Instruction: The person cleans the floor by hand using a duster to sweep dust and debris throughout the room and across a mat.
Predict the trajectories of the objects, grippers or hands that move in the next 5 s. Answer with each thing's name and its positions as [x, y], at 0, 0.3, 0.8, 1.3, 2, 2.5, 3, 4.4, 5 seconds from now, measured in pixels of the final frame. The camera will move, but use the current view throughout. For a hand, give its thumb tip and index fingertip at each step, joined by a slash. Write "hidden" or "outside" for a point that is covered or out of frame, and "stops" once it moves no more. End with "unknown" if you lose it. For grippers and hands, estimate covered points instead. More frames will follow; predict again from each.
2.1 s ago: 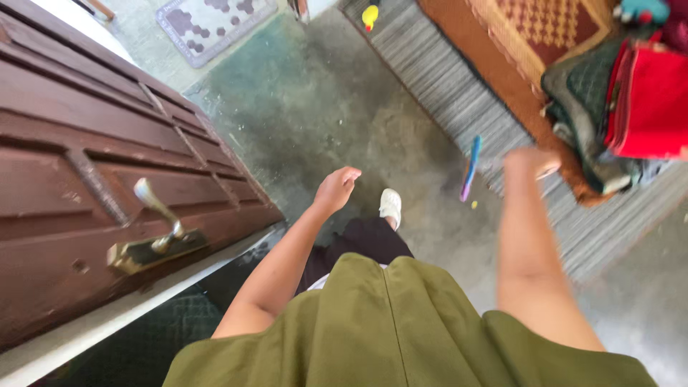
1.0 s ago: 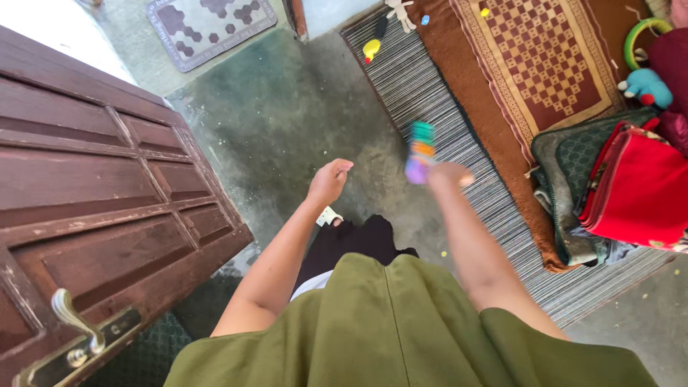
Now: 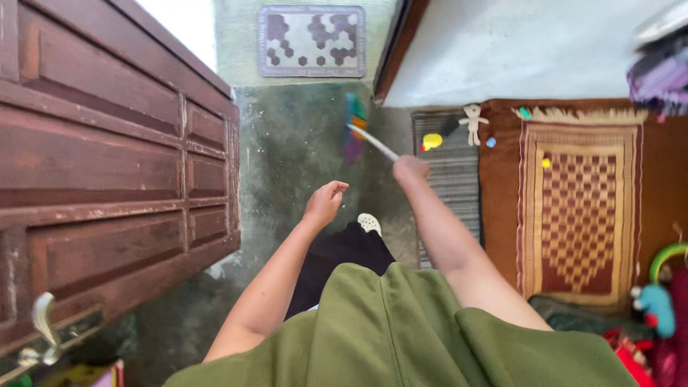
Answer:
broom with multicolored bristles: [367, 137] [392, 135] [362, 153] [361, 81] [284, 7] [284, 4] [273, 97] [330, 258] [287, 96]
left hand: [342, 191]/[346, 185] [362, 174]/[366, 168] [324, 180]/[328, 172] [290, 159]/[295, 151] [284, 64]/[287, 58] [276, 76]/[277, 71] [280, 124]/[279, 118] [313, 193]/[311, 186] [317, 143]/[315, 139]
right hand: [406, 164]/[407, 165] [469, 169]/[469, 167] [407, 171]/[408, 171] [411, 94]/[415, 91] [370, 30]/[373, 31] [313, 18]/[317, 20] [318, 118]/[322, 111] [372, 214]/[379, 211] [344, 106]/[350, 108]

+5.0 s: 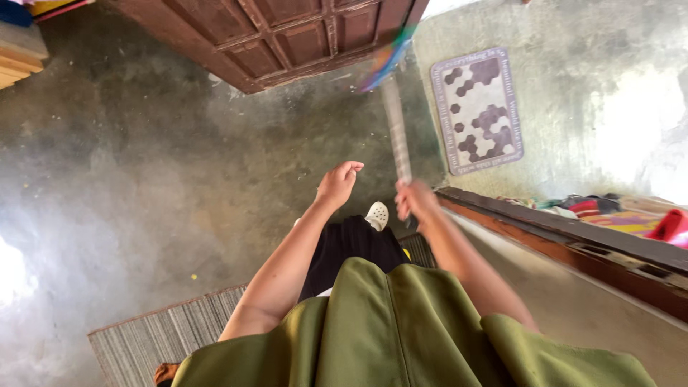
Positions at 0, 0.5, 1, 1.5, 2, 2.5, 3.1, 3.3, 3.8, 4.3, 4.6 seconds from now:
broom with multicolored bristles: [396, 124] [343, 201] [376, 174] [456, 139] [305, 142] [375, 86] [413, 85] [475, 39] [484, 15] outside outside
left hand: [353, 170]/[359, 166] [336, 162]/[345, 154] [360, 165]/[370, 157] [386, 149]/[395, 143] [372, 110]/[383, 107] [353, 95]/[363, 94] [423, 42]/[434, 42] [445, 21]/[457, 21] outside outside outside
right hand: [399, 185]/[400, 191] [387, 225]/[389, 223] [409, 226]/[409, 222] [467, 190]/[470, 185] [368, 179]/[373, 179] [390, 128]/[392, 132] [453, 128]/[451, 136] [480, 85]/[481, 89] [503, 74]/[499, 75] [496, 46]/[492, 47] [522, 26]/[519, 28]

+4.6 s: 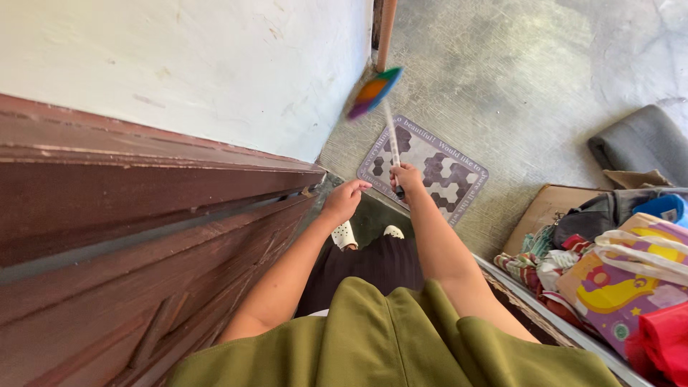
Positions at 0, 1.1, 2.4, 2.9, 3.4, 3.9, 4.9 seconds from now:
broom with multicolored bristles: [389, 120] [374, 197] [429, 177] [450, 174] [518, 203] [552, 14] outside
left hand: [358, 191]/[367, 185] [355, 179]/[368, 175] [393, 199]/[408, 200] [386, 172]/[401, 172] [423, 136]/[438, 135] [475, 53]/[489, 47] [450, 41]/[462, 36]
right hand: [391, 170]/[390, 171] [407, 247]/[403, 251] [395, 244]/[402, 244] [430, 219]/[432, 225] [481, 180]/[484, 182] [514, 100]/[517, 99] [508, 47]/[508, 54]

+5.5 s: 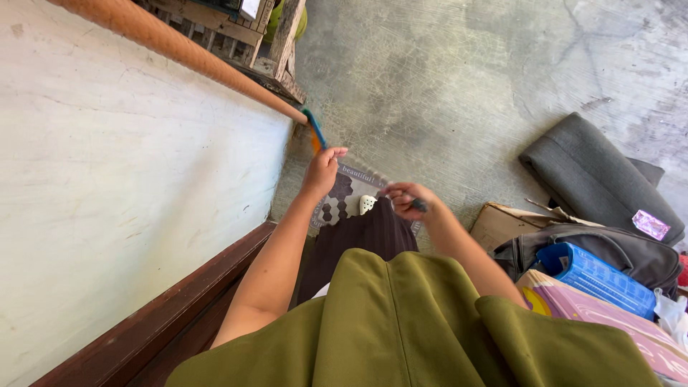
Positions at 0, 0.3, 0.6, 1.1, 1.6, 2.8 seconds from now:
broom with multicolored bristles: [353, 162] [446, 98] [371, 151] [502, 140] [374, 157] [222, 258]
left hand: [334, 158]/[343, 150] [332, 172]/[342, 164] [365, 176]/[374, 168] [355, 176]/[365, 168] [327, 205]/[332, 196] [203, 349]/[195, 340]
right hand: [394, 181]/[388, 186] [416, 156]/[415, 158] [392, 189]/[390, 193] [459, 191]/[461, 194] [364, 177]/[365, 180] [206, 299]/[211, 304]

